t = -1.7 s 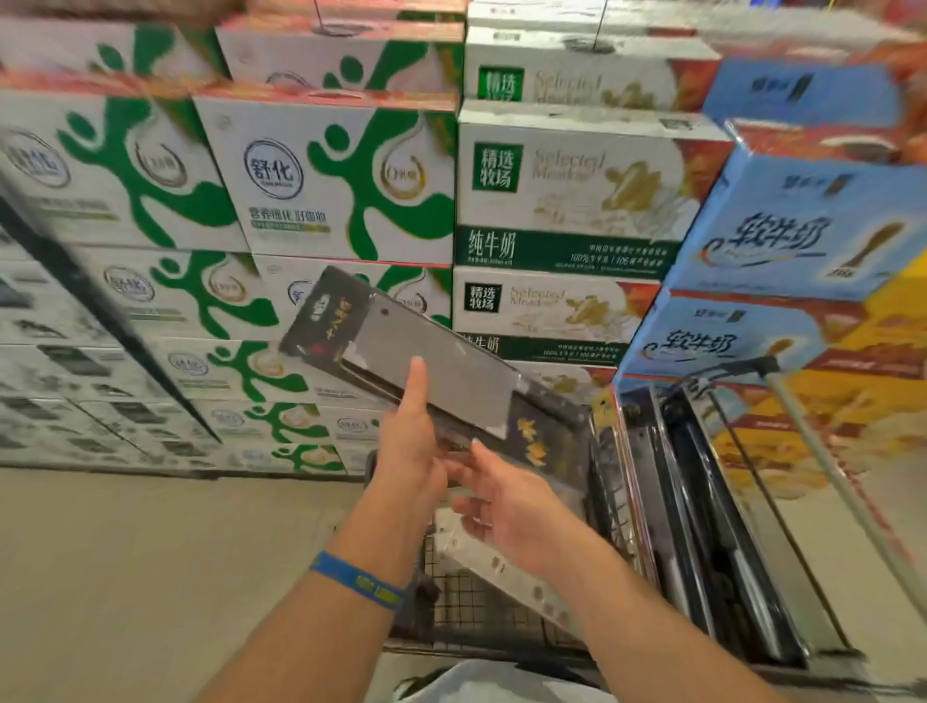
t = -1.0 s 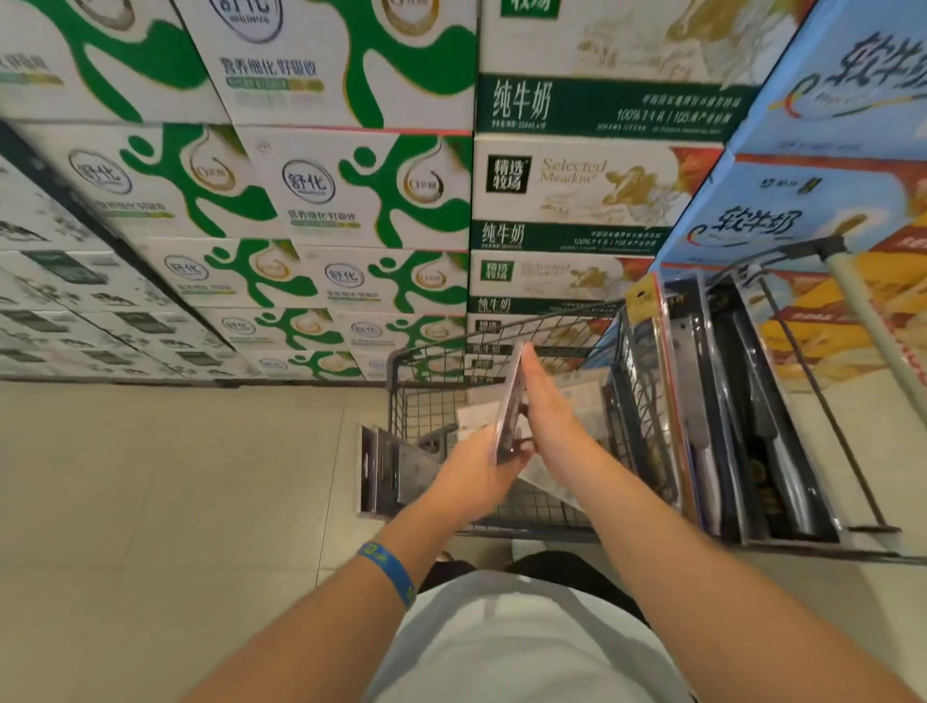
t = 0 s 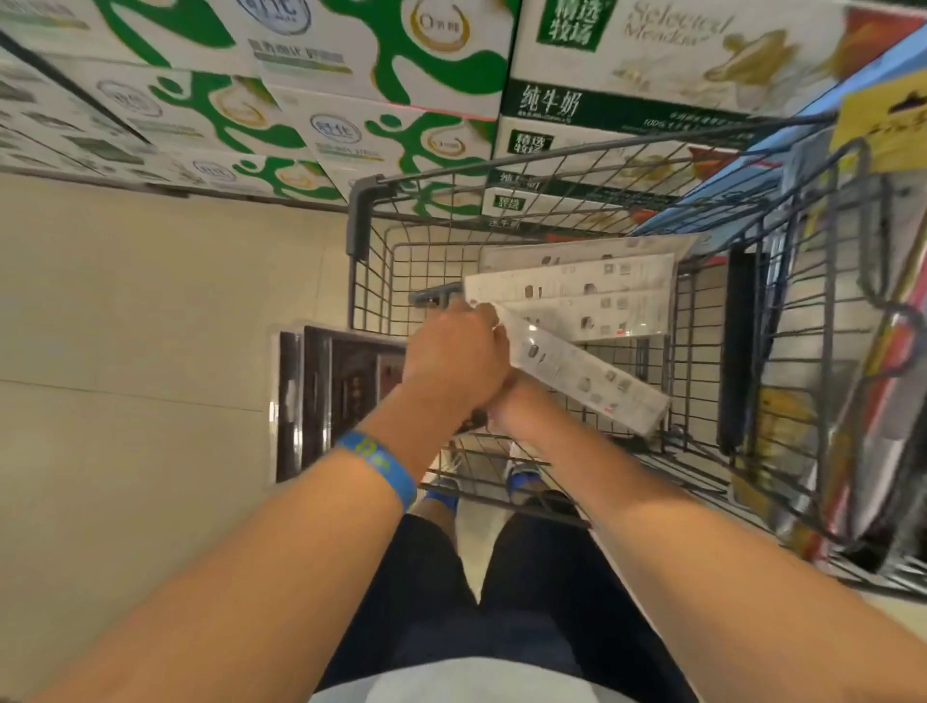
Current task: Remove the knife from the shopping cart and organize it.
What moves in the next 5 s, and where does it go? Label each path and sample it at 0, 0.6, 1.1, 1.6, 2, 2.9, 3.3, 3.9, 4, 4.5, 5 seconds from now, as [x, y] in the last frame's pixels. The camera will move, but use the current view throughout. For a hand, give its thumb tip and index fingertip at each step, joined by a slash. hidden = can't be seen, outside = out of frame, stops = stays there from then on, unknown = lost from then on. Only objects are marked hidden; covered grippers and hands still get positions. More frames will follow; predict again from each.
cleaver in black package: [369, 388] [355, 412] [369, 403] [377, 405] [381, 386] stops
bunch of knives in white and yellow packages: [577, 307] [562, 313] [554, 302] [554, 295] [540, 315] [517, 313] [512, 287] [526, 286] [528, 279] [536, 280] [538, 278]
left hand: [498, 325]/[491, 325] [479, 406]/[471, 364] [513, 374]/[504, 371] [530, 375]/[531, 372] [507, 308]/[510, 318] [494, 306]/[502, 317] [484, 288]/[506, 285] [482, 264]/[506, 290] [492, 252]/[514, 291] [492, 258]/[506, 288] [488, 265]/[504, 295]
right hand: [476, 395]/[475, 392] [562, 381]/[582, 360] [549, 339]/[555, 294] [546, 318]/[559, 251] [530, 343]/[536, 300] [555, 274]/[557, 252] [495, 294]/[494, 277] [582, 310]/[576, 333] [583, 294]/[571, 310] [603, 327]/[589, 336] [615, 294]/[600, 293]

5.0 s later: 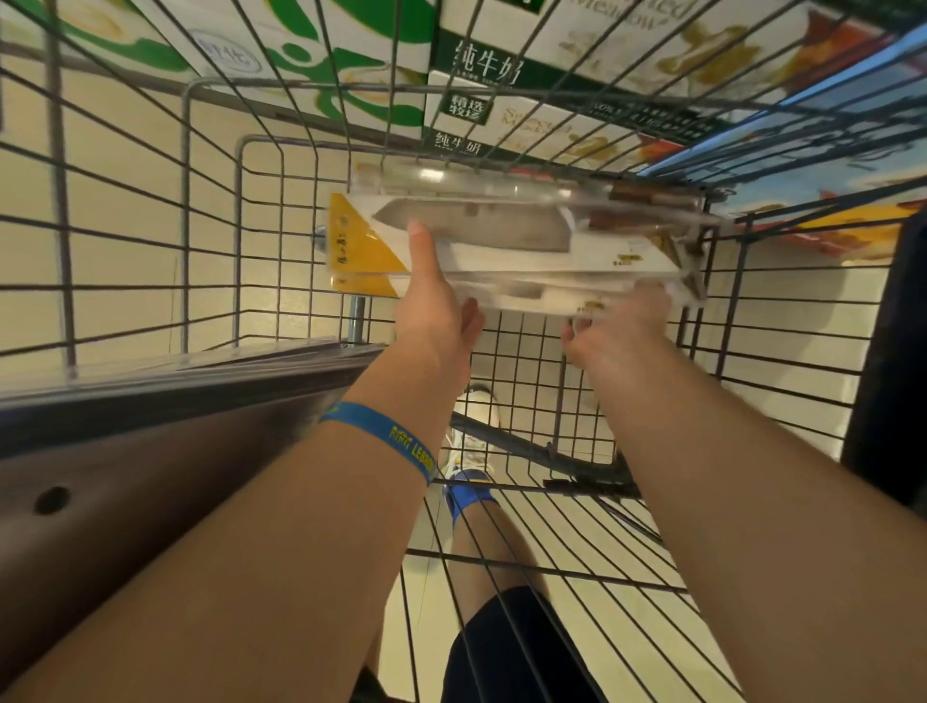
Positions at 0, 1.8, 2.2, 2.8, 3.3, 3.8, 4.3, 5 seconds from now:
bunch of knives in white and yellow packages: [514, 246] hidden [496, 278] [510, 292] [490, 258] [471, 226] [472, 228] [476, 236]

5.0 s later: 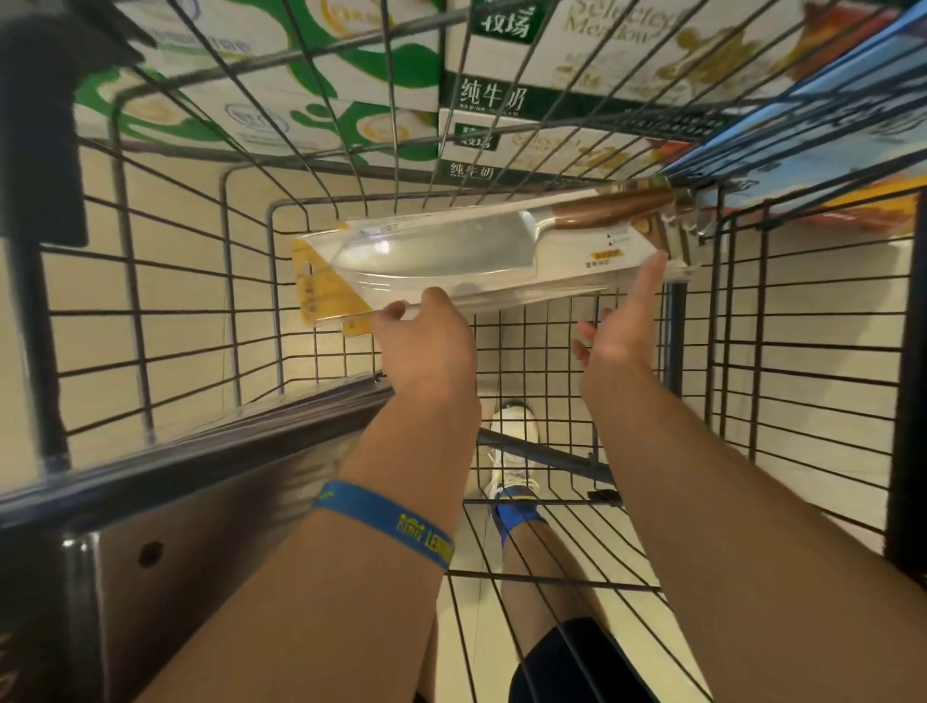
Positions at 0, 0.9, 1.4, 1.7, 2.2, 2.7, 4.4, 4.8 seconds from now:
bunch of knives in white and yellow packages: [495, 255] [556, 328] [544, 300] [535, 294] [541, 297] [548, 307] [468, 304] [474, 300]
left hand: [433, 306]/[417, 307] [493, 565]/[482, 564] [535, 378]/[548, 433] [547, 359]/[567, 354] [516, 302]/[529, 360] [519, 304]/[498, 362] unknown
right hand: [660, 250]/[607, 279] [587, 464]/[594, 466] [593, 399]/[593, 374] [557, 342]/[551, 309] [578, 304]/[566, 206] [598, 265]/[585, 239] [414, 261]/[442, 262] [411, 272]/[444, 257]

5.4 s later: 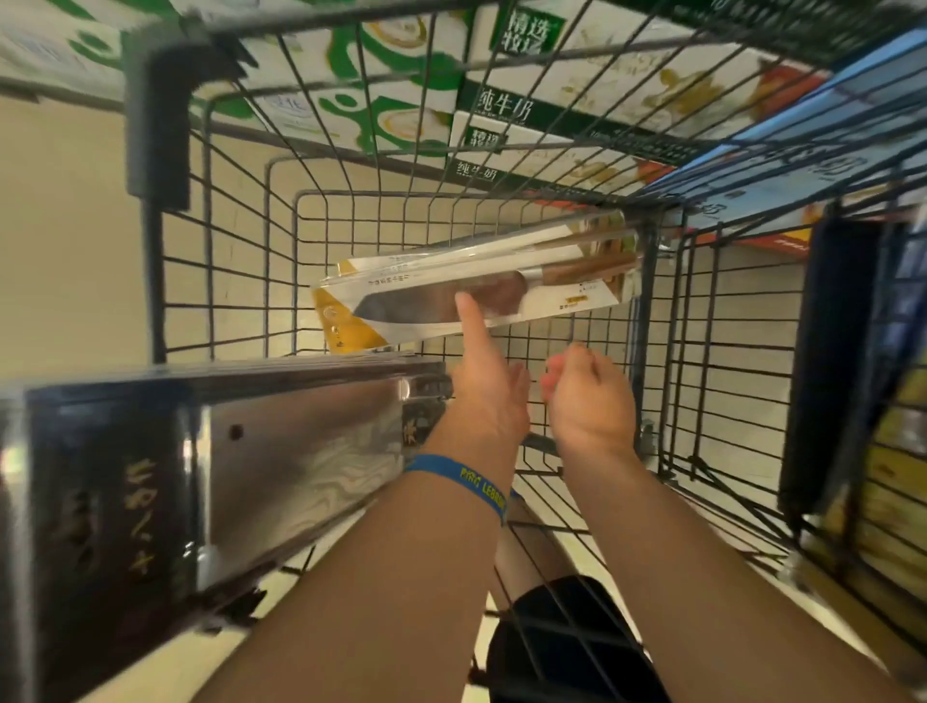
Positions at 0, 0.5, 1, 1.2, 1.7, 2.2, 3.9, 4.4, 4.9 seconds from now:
bunch of knives in white and yellow packages: [478, 287] [771, 421] stops
stack of packaged knives with grey card backs: [884, 478] [884, 478] [884, 478] [884, 478] [884, 478] outside hidden hidden [623, 449]
left hand: [465, 297]/[489, 348] [472, 447]/[488, 478] [506, 550]/[499, 563] [557, 573]/[548, 574] outside outside unknown
right hand: [577, 352]/[551, 370] [637, 501]/[611, 509] outside/[752, 624] outside outside outside unknown

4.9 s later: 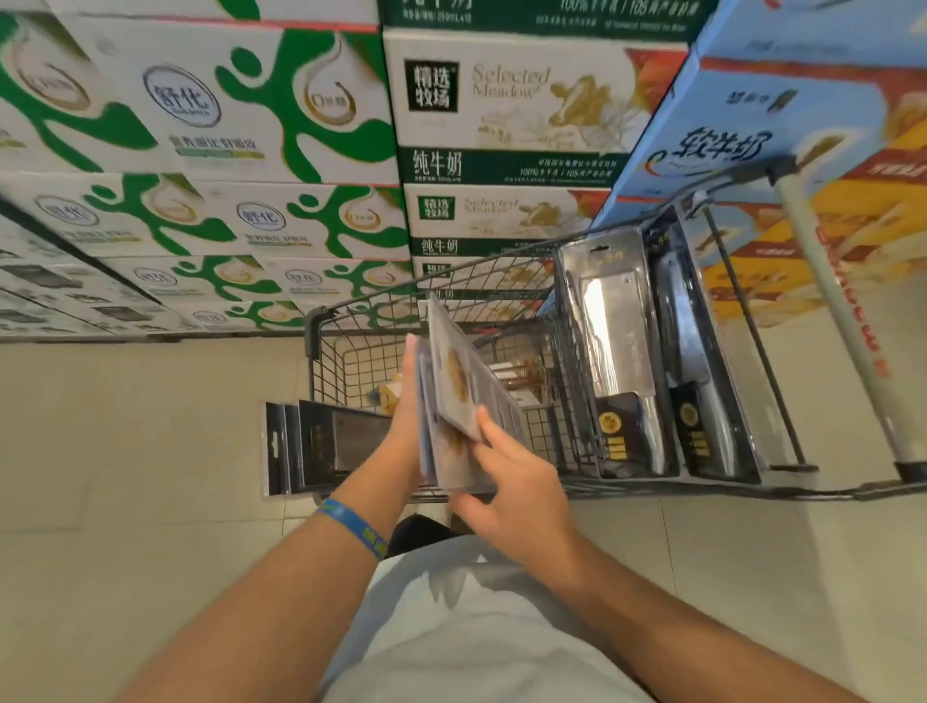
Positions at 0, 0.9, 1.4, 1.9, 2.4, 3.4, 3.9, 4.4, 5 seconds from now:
stack of packaged knives with grey card backs: [461, 399] [482, 422] [495, 435] [491, 449] [498, 448] [488, 427] [503, 438] [495, 444] [477, 444]
packaged steel-handled cleaver: [616, 355] [616, 355] [616, 355] [612, 350] [614, 353] [614, 354] [612, 358] [617, 358] [622, 308]
left hand: [437, 360]/[476, 391] [481, 412]/[470, 371] [488, 424]/[472, 369] [475, 445]/[472, 400] [476, 444]/[479, 400] [469, 414]/[468, 380] [500, 441]/[499, 398] [494, 444]/[489, 399] [463, 417]/[460, 388]
right hand: [450, 488]/[459, 433] [473, 493]/[477, 467] [635, 347]/[640, 337] [615, 345]/[653, 340] [607, 339]/[635, 325] [617, 320]/[637, 308] [596, 276]/[628, 264] [598, 266]/[617, 262] unknown

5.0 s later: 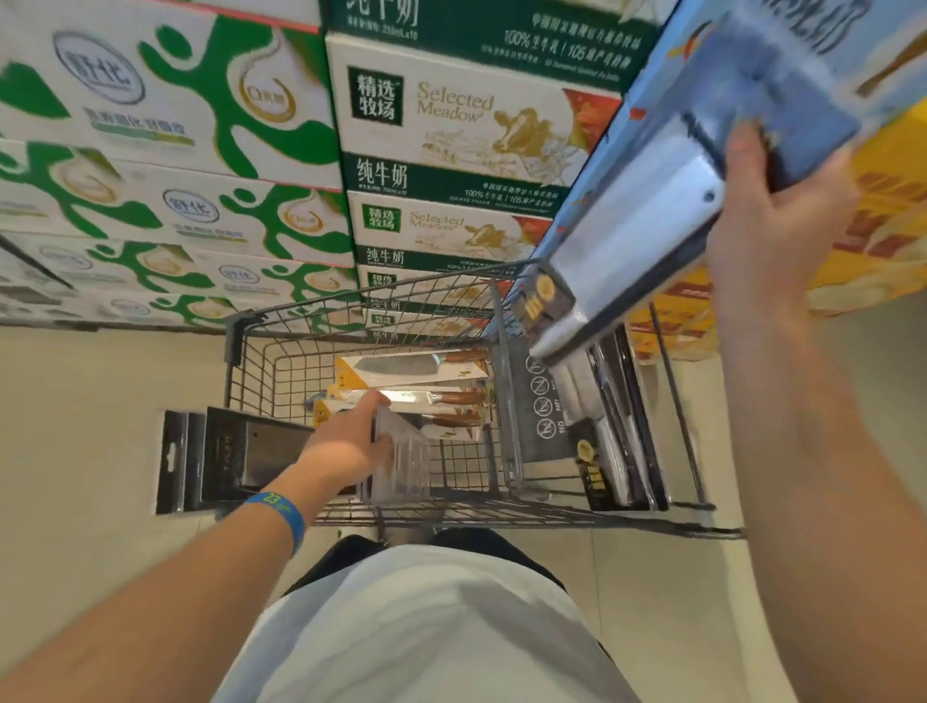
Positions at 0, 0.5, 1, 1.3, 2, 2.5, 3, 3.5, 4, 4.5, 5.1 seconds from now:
stack of packaged knives with grey card backs: [398, 461] [387, 467] [381, 472] [392, 468] [425, 455] [451, 465] [452, 466] [442, 464] [431, 462] [430, 464] [404, 468]
packaged steel-handled cleaver: [542, 335] [531, 218] [407, 407] [423, 412] [448, 444] hidden hidden hidden hidden hidden hidden
stack of steel cleavers in black packages: [605, 413] [605, 413] [605, 413] [605, 413] [605, 413] [609, 386] [597, 388] [571, 393] [561, 391] [672, 227] [408, 343]
left hand: [385, 433]/[385, 403] [376, 434]/[378, 413] [379, 444]/[374, 416] [388, 435]/[382, 413] [418, 441]/[401, 418] [433, 465]/[418, 410] [436, 461]/[425, 420] [421, 468]/[407, 416] [410, 469]/[398, 425] [409, 449]/[390, 413] [398, 449]/[377, 421]

